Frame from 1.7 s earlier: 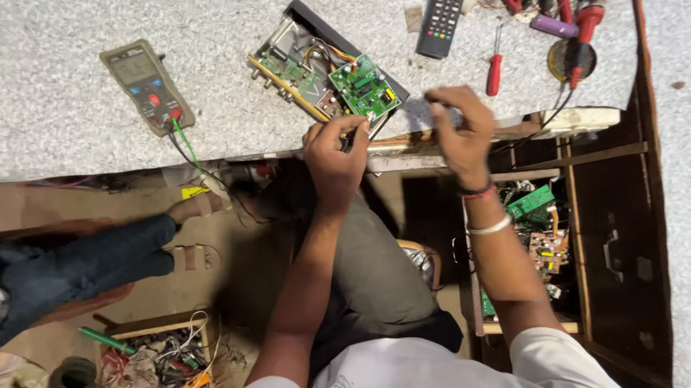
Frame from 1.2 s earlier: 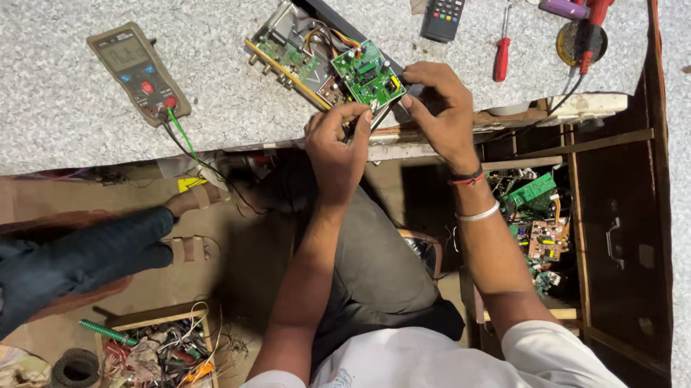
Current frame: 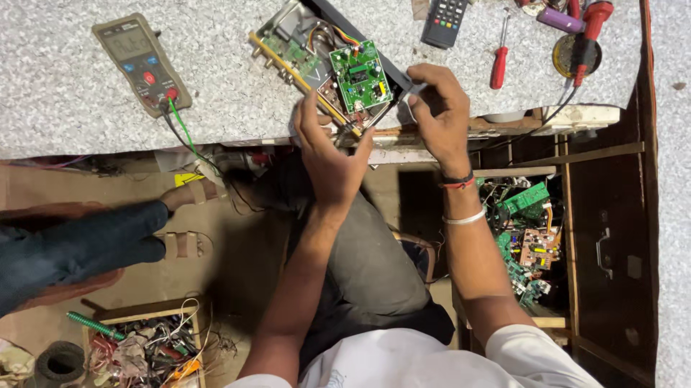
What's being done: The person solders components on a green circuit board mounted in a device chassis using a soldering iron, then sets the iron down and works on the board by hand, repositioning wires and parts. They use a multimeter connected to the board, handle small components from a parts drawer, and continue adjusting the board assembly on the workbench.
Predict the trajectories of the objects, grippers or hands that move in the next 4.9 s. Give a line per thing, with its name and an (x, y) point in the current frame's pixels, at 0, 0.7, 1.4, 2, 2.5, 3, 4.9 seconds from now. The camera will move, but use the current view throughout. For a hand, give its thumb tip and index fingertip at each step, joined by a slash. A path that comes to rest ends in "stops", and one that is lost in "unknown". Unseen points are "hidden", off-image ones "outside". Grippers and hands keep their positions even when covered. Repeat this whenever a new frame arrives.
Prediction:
open set-top box chassis: (330, 63) (351, 79) stops
small green circuit board: (360, 75) (353, 98) stops
black power cord with plug: hidden (284, 149) (311, 182) (340, 189) (423, 232) (409, 205) (377, 201)
left hand: (369, 132)/(312, 93) (287, 170)/(255, 165) (321, 180)/(326, 187) (296, 178)/(318, 181) (446, 240)/(430, 216) (375, 187)/(369, 196) (376, 164)/(389, 173)
right hand: (414, 99)/(413, 74) (425, 117)/(424, 97) (402, 195)/(395, 192) (399, 212)/(402, 215) (431, 233)/(431, 228) (498, 236)/(500, 235) unknown

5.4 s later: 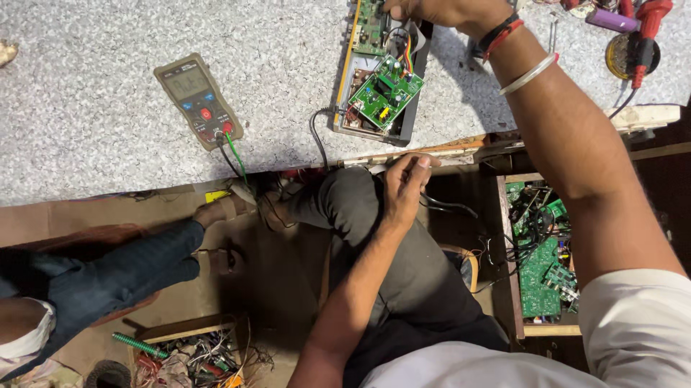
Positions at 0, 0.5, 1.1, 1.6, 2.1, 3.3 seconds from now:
black power cord with plug: (428, 198) (430, 199) (434, 197) (445, 200) (450, 200) (507, 215)
left hand: (425, 160)/(436, 167) (427, 157)/(438, 166) (431, 156)/(442, 166) (439, 157)/(450, 167) (440, 154)/(455, 166) (501, 222)/(492, 198)
right hand: (393, 1)/(395, 11) (397, 4)/(396, 12) (398, 12)/(391, 16) (400, 15)/(402, 14) (487, 18)/(495, 17) (634, 174)/(623, 172)

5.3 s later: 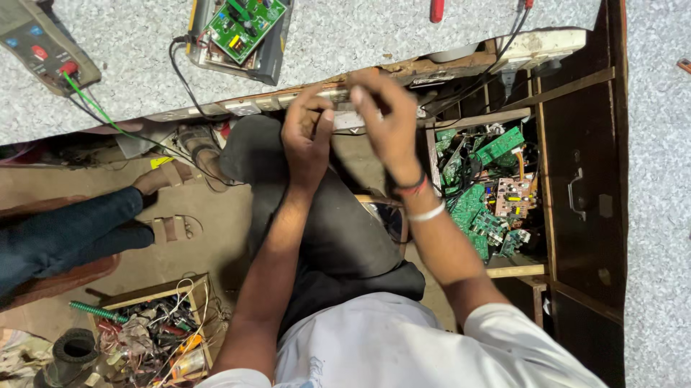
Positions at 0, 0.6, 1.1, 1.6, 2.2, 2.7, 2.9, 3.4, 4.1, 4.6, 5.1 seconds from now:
open set-top box chassis: (243, 16) (233, 17) (212, 42) (205, 32) (224, 18) (208, 24) stops
small green circuit board: (245, 24) (230, 33) (189, 62) (186, 49) (197, 28) (183, 34) stops
black power cord with plug: (335, 124) (322, 127) (282, 133) (271, 152) (285, 153) (289, 150) (288, 147) (287, 143) (219, 106) (211, 99) (273, 142)
left hand: (331, 113)/(319, 88) (316, 116)/(258, 83) (286, 120)/(214, 98) (249, 130)/(170, 122) (263, 113)/(190, 92) (275, 117)/(206, 89) (275, 117)/(206, 88) (279, 114)/(215, 82) (260, 97)/(212, 65) (252, 92)/(214, 63) (265, 112)/(241, 85)

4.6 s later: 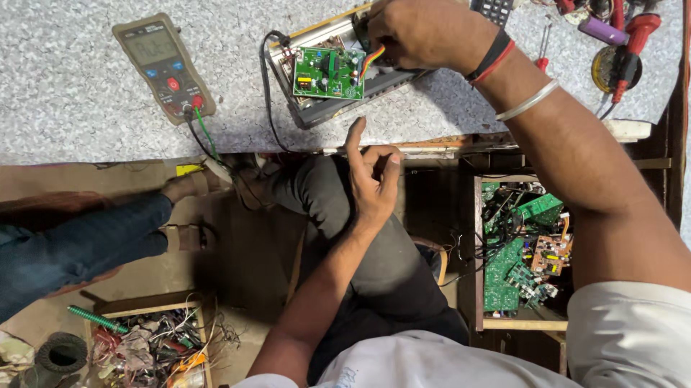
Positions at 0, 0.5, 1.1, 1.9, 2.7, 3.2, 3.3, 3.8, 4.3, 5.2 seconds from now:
black power cord with plug: (351, 154) (403, 202) (414, 206) (425, 216) (426, 210) (418, 206) (414, 208) (443, 220) (416, 217) (418, 217)
left hand: (396, 155)/(361, 122) (402, 174)/(386, 147) (403, 180)/(394, 155) (410, 191)/(403, 169) (420, 188)/(411, 165) (417, 190)/(411, 170) (408, 189)/(407, 171) (421, 189)/(423, 176) (408, 188)/(409, 176) (405, 191)/(407, 180)

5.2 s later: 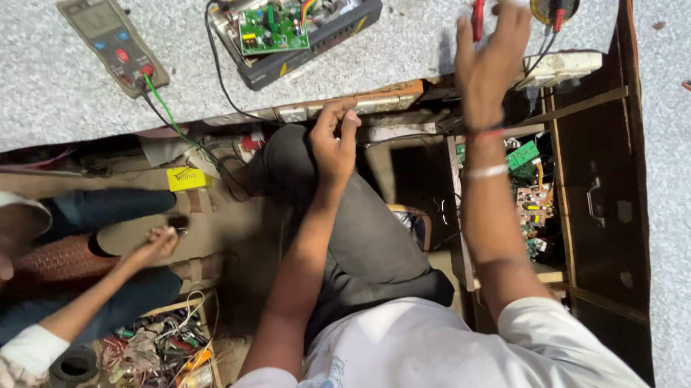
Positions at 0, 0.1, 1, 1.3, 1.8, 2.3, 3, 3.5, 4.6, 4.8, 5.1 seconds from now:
black power cord with plug: (369, 140) (375, 142) (357, 131) (374, 136) (371, 146) (373, 150) (384, 145) (262, 124) (247, 116) stops
red-handled screwdriver: (478, 18) (478, 15) (462, 42) (462, 42) (462, 42) (462, 42) (462, 42) (464, 28) (246, 46) (240, 52) (250, 48)
left hand: (352, 114)/(353, 104) (353, 114)/(354, 105) (343, 117)/(345, 108) (347, 117)/(349, 107) (349, 118)/(351, 110) (353, 119)/(354, 109) (360, 119)/(363, 111) (348, 119)/(350, 109) (340, 117)/(334, 107) stops
right hand: (462, 28)/(484, 18) (470, 20)/(495, 8) (510, 91)/(514, 90) (546, 121)/(546, 118) (528, 111)/(543, 107) (526, 122)/(535, 118) (541, 88)/(558, 81) (464, 39)/(469, 34) (241, 55)/(229, 31) (234, 58)/(222, 34) (251, 56)/(242, 34)

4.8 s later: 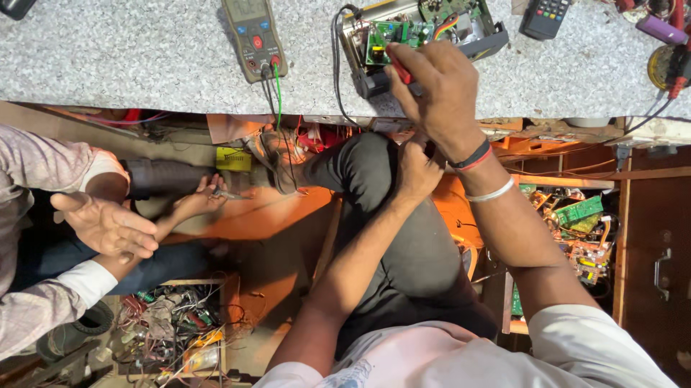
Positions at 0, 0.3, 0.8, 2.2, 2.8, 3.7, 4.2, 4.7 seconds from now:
black power cord with plug: (352, 122) (350, 121) (342, 114) (474, 192) (493, 186) (482, 186) (478, 176) (458, 164)
red-handled screwdriver: (397, 65) (413, 64) (577, 68) (612, 89) (612, 89) (612, 89) (612, 89) hidden
left hand: (448, 140)/(441, 130) (446, 139)/(443, 131) (454, 141)/(458, 131) (481, 150)/(483, 141) (501, 195)/(495, 183) (502, 198)/(503, 186) (481, 172)/(481, 175) (472, 167)/(463, 165)
right hand: (390, 69)/(394, 47) (411, 72)/(415, 50) (571, 81)/(596, 63) (492, 210)/(490, 209) (508, 200)/(503, 195) (497, 197)/(492, 187) (498, 204)/(494, 193) (545, 267)/(541, 264)

